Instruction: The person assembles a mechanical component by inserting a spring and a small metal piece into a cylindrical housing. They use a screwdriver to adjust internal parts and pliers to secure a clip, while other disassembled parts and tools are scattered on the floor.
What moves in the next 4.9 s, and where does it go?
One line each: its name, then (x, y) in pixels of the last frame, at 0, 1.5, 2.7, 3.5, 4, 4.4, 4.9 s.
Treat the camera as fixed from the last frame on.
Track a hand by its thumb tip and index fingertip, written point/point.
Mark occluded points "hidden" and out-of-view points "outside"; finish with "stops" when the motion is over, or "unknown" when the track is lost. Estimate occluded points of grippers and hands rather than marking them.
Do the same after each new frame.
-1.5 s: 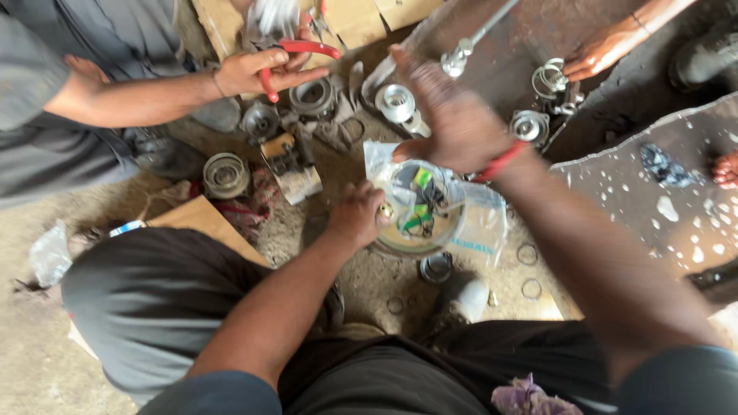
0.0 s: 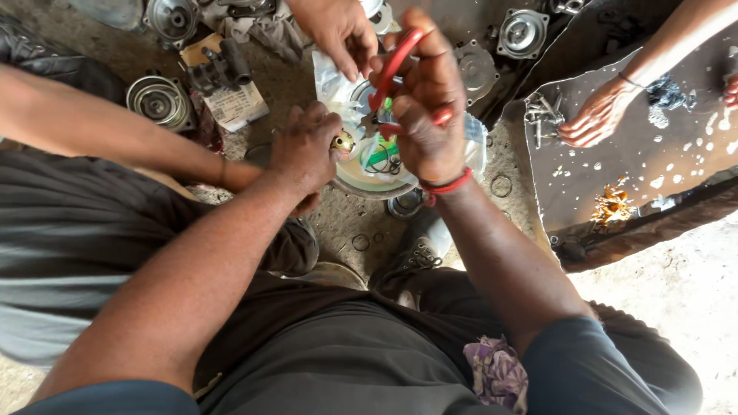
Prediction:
red-handled pliers: (394, 98) (381, 107) (369, 124) (381, 86) (336, 72) (328, 82) (327, 93)
round metal piston with brass stem: (343, 143) (355, 131) (347, 140) (344, 135) (350, 143) (351, 141) (351, 147)
left hand: (342, 157)/(337, 134) (353, 166)/(345, 144) (351, 148)/(345, 132) (345, 156)/(343, 132) (356, 155)/(331, 135) (358, 154)/(338, 131) (358, 142)/(343, 113)
right hand: (398, 105)/(418, 20) (378, 122)/(391, 63) (366, 135)/(352, 106) (387, 88)/(372, 70) (359, 85)/(360, 79) (347, 100)/(329, 97) (338, 95)/(323, 90)

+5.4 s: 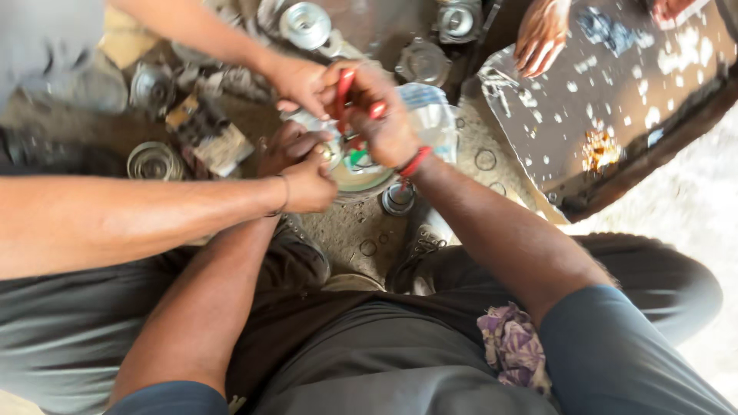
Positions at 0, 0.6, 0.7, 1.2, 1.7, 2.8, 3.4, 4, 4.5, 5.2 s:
red-handled pliers: (352, 110) (349, 111) (348, 113) (349, 110) (355, 117) (385, 91) (379, 79) (366, 88) (350, 109) (336, 106)
left hand: (326, 168)/(323, 149) (321, 161)/(321, 143) (320, 160)/(318, 140) (311, 151)/(317, 137) (311, 154)/(319, 138) (317, 158)/(320, 138) (318, 159)/(311, 147) (324, 161)/(320, 141) (327, 164)/(319, 147) (329, 165)/(319, 151)
right hand: (354, 124)/(332, 83) (342, 126)/(329, 93) (342, 126)/(329, 102) (346, 124)/(336, 104) (346, 130)/(344, 114) (379, 107)/(390, 43) (372, 101)/(385, 22) (363, 107)/(359, 46) (346, 116)/(333, 95) (331, 116)/(318, 101)

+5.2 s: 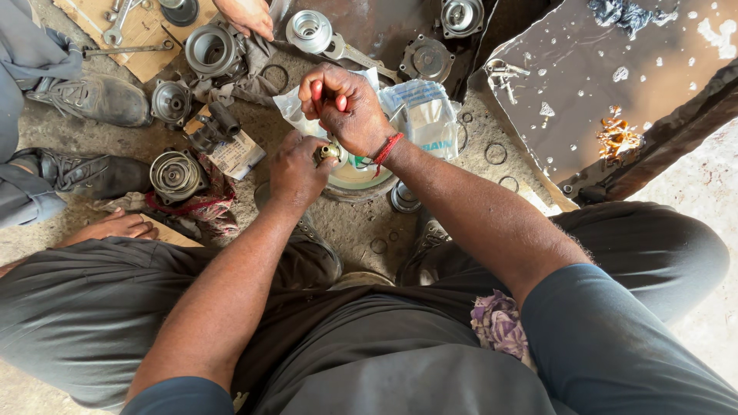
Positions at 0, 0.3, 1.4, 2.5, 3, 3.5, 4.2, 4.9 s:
red-handled pliers: (326, 101) (329, 98) (386, 52) outside outside outside outside (353, 102)
round metal piston with brass stem: (329, 153) (329, 152) (332, 155) (328, 138) (328, 138) (328, 133) (307, 83) (273, 88)
left hand: (335, 162)/(324, 149) (335, 162)/(324, 150) (320, 152)/(320, 133) (287, 101)/(293, 92) (260, 154)/(224, 110) (324, 129)/(320, 115) (271, 102)/(260, 79) (246, 102)/(247, 76)
right hand: (325, 112)/(307, 97) (329, 110)/(311, 93) (400, 25)/outside outside outside outside outside (322, 143)/(287, 54)

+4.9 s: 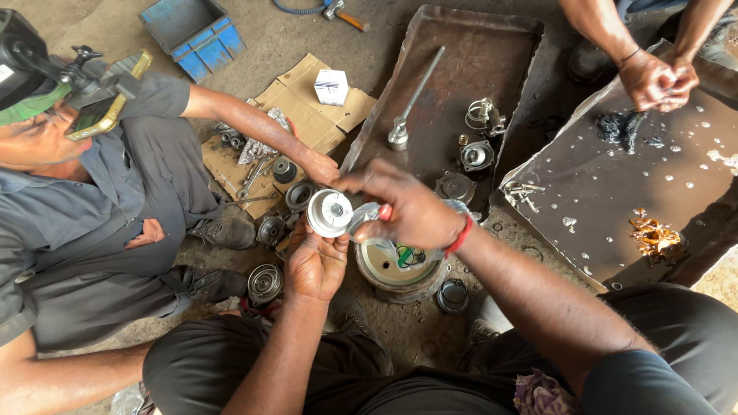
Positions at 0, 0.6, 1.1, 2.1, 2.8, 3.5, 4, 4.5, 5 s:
red-handled pliers: (381, 216) (377, 229) (385, 241) (422, 201) (409, 206) (405, 213) (397, 225) (395, 230) (395, 224)
round metal piston with brass stem: (330, 212) (339, 220) (354, 219) (351, 238) (362, 238) (362, 241) (364, 242) stops
left hand: (312, 222)/(314, 206) (310, 225)/(307, 207) (374, 256)/(315, 192) (371, 246)/(343, 204) (383, 249)/(352, 207) (384, 254)/(358, 209) (381, 253)/(363, 210) (387, 260)/(370, 214) (387, 261)/(372, 216)
right hand: (359, 244)/(338, 190) (346, 245)/(337, 200) (364, 238)/(345, 196) (469, 190)/(456, 149) (437, 199)/(431, 167) (438, 208)/(432, 174) (420, 223)/(418, 202) (434, 233)/(414, 215) (443, 222)/(413, 200)

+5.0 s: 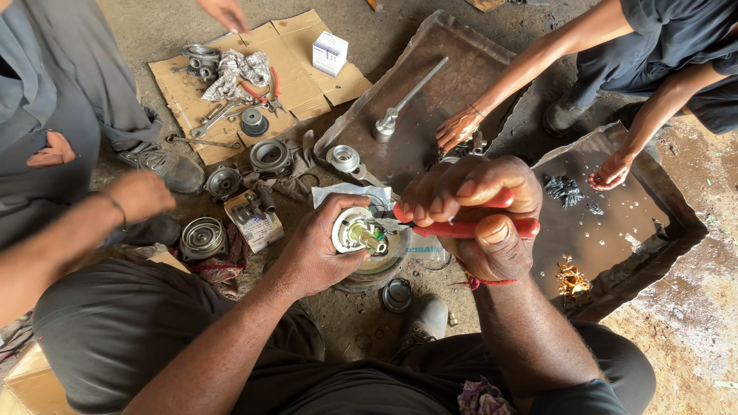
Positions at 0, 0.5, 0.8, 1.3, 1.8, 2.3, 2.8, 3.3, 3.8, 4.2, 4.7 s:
red-handled pliers: (444, 219) (439, 220) (436, 227) (438, 218) (397, 187) (389, 202) (403, 186) (437, 187) (425, 195) (424, 196) (415, 207)
round metal piston with brass stem: (356, 232) (361, 235) (362, 236) (359, 231) (357, 227) (357, 237) (337, 221) (344, 226) (349, 230) stops
left hand: (367, 252)/(367, 204) (368, 252)/(366, 201) (368, 251)/(366, 204) (362, 246)/(359, 202) (367, 237)/(359, 198) (366, 242)/(358, 206) (361, 245)/(355, 199) (359, 254)/(365, 205) stops
right hand: (499, 232)/(468, 202) (483, 234)/(462, 199) (469, 239)/(450, 211) (469, 236)/(444, 204) (375, 183)/(365, 162) (374, 188)/(362, 178) (405, 164)/(416, 132) (498, 169)/(477, 130) (465, 171)/(453, 146) (459, 172)/(451, 148) (438, 194)/(433, 169)

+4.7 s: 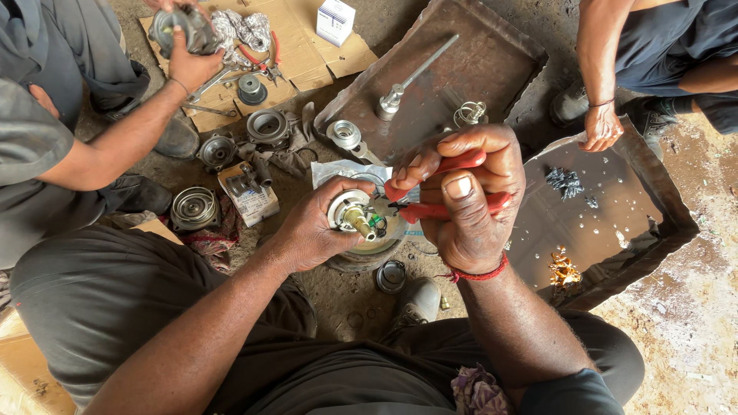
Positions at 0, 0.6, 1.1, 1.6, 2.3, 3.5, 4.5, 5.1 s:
red-handled pliers: (432, 196) (428, 206) (430, 207) (438, 201) (440, 189) (450, 241) (434, 217) (432, 227)
right hand: (460, 184)/(453, 156) (458, 201)/(442, 177) (474, 215)/(451, 180) (488, 189)/(454, 169) (520, 189)/(478, 148) (470, 288)/(416, 232) (511, 243)/(452, 191) (510, 267)/(454, 216)

